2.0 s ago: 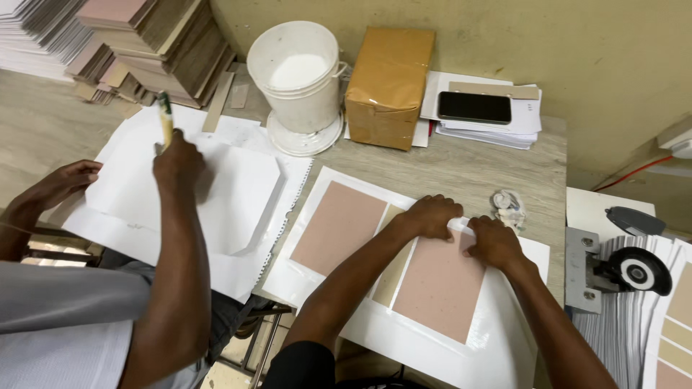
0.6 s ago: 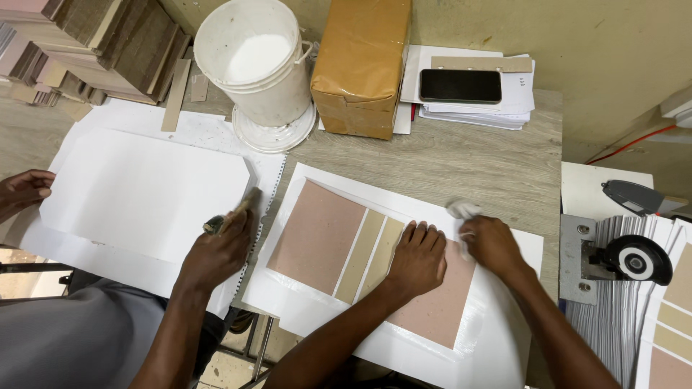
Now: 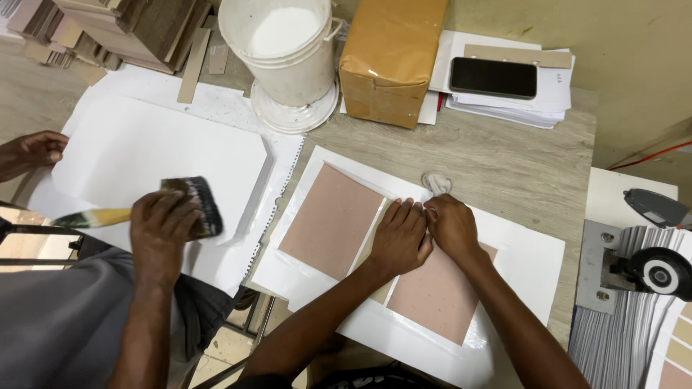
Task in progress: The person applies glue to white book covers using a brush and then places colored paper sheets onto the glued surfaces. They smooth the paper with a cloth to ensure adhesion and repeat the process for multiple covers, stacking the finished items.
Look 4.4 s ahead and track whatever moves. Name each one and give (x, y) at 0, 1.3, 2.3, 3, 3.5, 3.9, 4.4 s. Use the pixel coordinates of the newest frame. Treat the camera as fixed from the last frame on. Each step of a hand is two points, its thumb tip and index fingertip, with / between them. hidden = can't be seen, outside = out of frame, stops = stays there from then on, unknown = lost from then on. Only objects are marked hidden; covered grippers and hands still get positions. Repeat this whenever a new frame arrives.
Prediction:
crumpled grey-white cloth: (436, 185) (487, 211) (330, 150) (454, 208) (346, 155) (412, 196) (508, 225)
left hand: (433, 243)/(427, 220) (392, 227)/(383, 193) (357, 214)/(355, 202) (348, 220)/(350, 213) (349, 226)/(348, 207) stops
right hand: (435, 221)/(433, 219) (478, 251)/(474, 243) (339, 176)/(338, 180) (458, 242)/(454, 247) (348, 184)/(347, 183) (411, 221)/(411, 222) (523, 240)/(508, 243)

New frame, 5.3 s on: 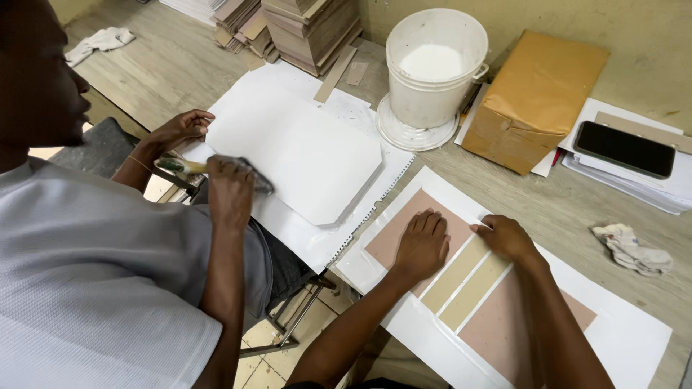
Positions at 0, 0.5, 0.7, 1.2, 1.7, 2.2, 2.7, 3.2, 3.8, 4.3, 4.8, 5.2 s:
white book cover with pink and tan boards: (465, 281) (495, 274) (508, 255) (512, 306) (467, 308) (462, 291) (460, 287) (459, 293) (458, 295) (461, 290) (460, 291) (456, 295)
crumpled grey-white cloth: (634, 250) (634, 250) (634, 250) (634, 250) (634, 250) (634, 250) (634, 250) (610, 230) (510, 251) (561, 283) (530, 264) (448, 218)
left hand: (451, 242)/(445, 227) (416, 278)/(387, 252) (426, 263)/(423, 241) (474, 267)/(464, 263) (456, 261)/(463, 265) (466, 251)/(470, 245) (537, 312)/(544, 293) (533, 310)/(547, 299) (496, 288)/(503, 279) (497, 288)/(493, 252) (465, 273)/(460, 238) (459, 262)/(453, 240)
right hand: (475, 229)/(480, 238) (524, 248)/(522, 255) (594, 277)/(586, 267) (576, 388)/(586, 375) (507, 350)/(506, 341) (561, 323)/(564, 300) (545, 330)/(562, 313) (597, 256)/(600, 246) (524, 289)/(524, 282) (567, 313)/(566, 316) (534, 292)/(533, 286) (470, 244)/(463, 237)

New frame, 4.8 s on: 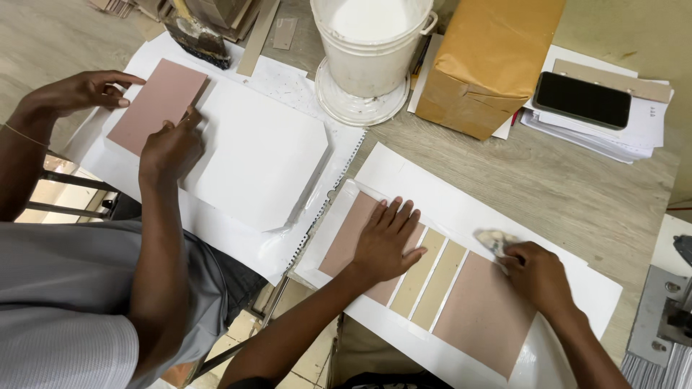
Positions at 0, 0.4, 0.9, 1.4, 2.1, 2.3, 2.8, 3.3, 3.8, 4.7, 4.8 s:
white book cover with pink and tan boards: (428, 279) (425, 283) (427, 280) (424, 281) (428, 277) (429, 279) (425, 292) (438, 292) (486, 315) stops
crumpled grey-white cloth: (496, 242) (409, 201) (528, 260) (374, 183) (479, 240) (411, 200) (400, 153) (400, 144) stops
left hand: (432, 259)/(423, 221) (424, 248)/(416, 223) (408, 237)/(393, 200) (374, 230)/(379, 218) (370, 227)/(376, 224) (372, 228)/(377, 226) (372, 220)/(375, 218) (373, 222)/(370, 195) (399, 235)/(400, 232) (395, 229)/(397, 239) (394, 231)/(396, 240)
right hand: (501, 265)/(499, 257) (434, 222)/(426, 216) (533, 277)/(533, 284) (387, 203)/(386, 203) (485, 257)/(485, 258) (417, 221)/(419, 215) (390, 183)/(387, 173) (385, 193)/(396, 208) (413, 230)/(420, 241) stops

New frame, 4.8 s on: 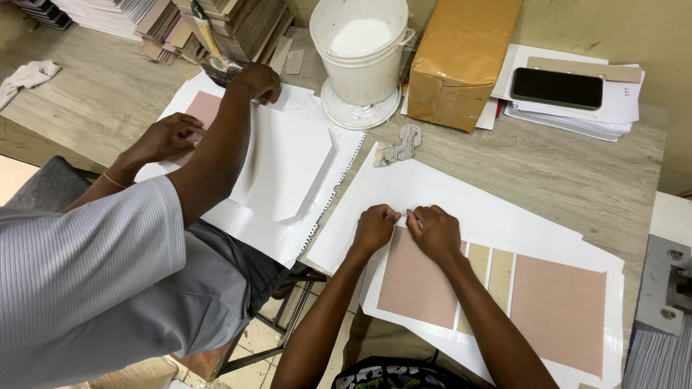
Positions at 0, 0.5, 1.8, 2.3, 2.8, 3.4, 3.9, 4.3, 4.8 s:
white book cover with pink and tan boards: (487, 290) (489, 291) (487, 289) (490, 289) (484, 286) (380, 289) (411, 273) (405, 271) (404, 272)
left hand: (395, 219)/(397, 228) (387, 226)/(395, 226) (379, 325)/(377, 342) (389, 333)/(390, 345) (386, 319)/(392, 343) (333, 131)/(332, 165) (460, 196)/(469, 192) (464, 245)/(484, 221) (470, 240)/(473, 244)
right hand: (410, 218)/(419, 231) (406, 222)/(417, 236) (409, 221)/(420, 237) (408, 223)/(421, 239) (407, 214)/(423, 229) (547, 247)/(551, 264) (522, 261)/(514, 262) (486, 275)/(509, 260) (401, 168)/(406, 152)

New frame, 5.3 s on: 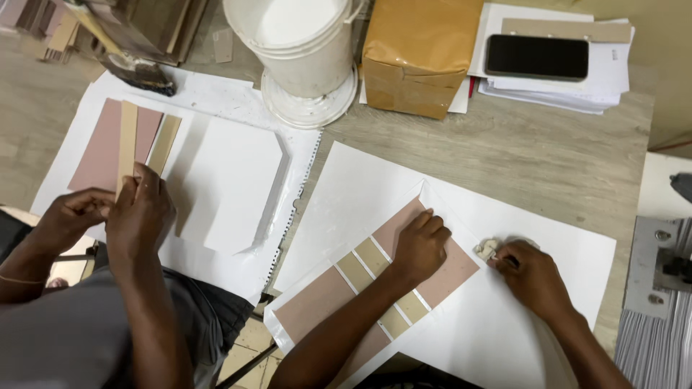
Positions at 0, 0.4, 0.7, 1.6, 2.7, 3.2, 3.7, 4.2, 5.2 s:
white book cover with pink and tan boards: (381, 286) (379, 293) (380, 298) (391, 301) (493, 358) (489, 366) (490, 364) (500, 365) (396, 387)
crumpled grey-white cloth: (490, 250) (405, 175) (465, 261) (504, 282) (559, 217) stops
left hand: (442, 247)/(448, 248) (433, 249)/(437, 257) (421, 243)/(429, 254) (372, 267)/(382, 270) (392, 305)/(393, 294) (395, 273)/(399, 275) (399, 262)/(398, 274) (385, 292)/(394, 284) (450, 254)/(458, 261)
right hand: (490, 266)/(490, 263) (421, 196)/(422, 199) (471, 264)/(470, 265) (511, 304)/(516, 307) (547, 319)/(557, 305) (417, 278)/(419, 287) (415, 276)/(422, 284) (427, 275)/(434, 290) outside

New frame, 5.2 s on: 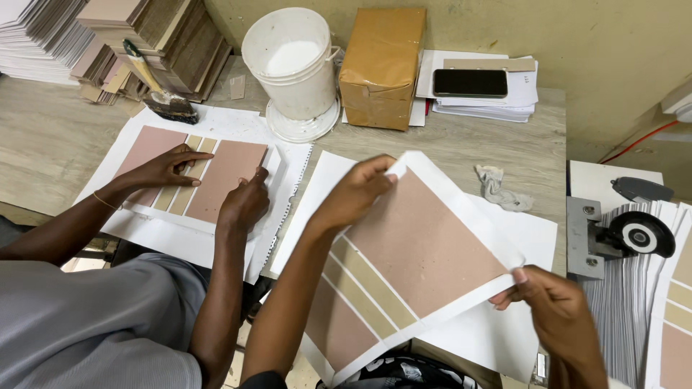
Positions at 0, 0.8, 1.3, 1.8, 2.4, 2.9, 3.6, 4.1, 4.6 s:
white book cover with pink and tan boards: (362, 286) (375, 308) (371, 310) (374, 286) (381, 263) (374, 267) (375, 261) (375, 272) (376, 267)
crumpled grey-white cloth: (502, 189) (502, 189) (502, 189) (502, 189) (502, 189) (492, 181) (426, 185) (449, 219) (400, 172)
left hand: (391, 174)/(398, 180) (456, 267)/(468, 268) (454, 251)/(465, 257) (415, 190)/(407, 199) (410, 206)/(417, 188) (439, 238)/(454, 229) (423, 222)/(425, 206) (406, 223)/(410, 221) (403, 217)/(407, 218)
right hand: (529, 277)/(508, 295) (480, 262)/(474, 266) (465, 267)/(457, 255) (496, 265)/(483, 286) (469, 236)/(470, 229) (494, 215)/(502, 203) (431, 208)/(432, 206) (458, 237)/(458, 238) (420, 197)/(424, 198)

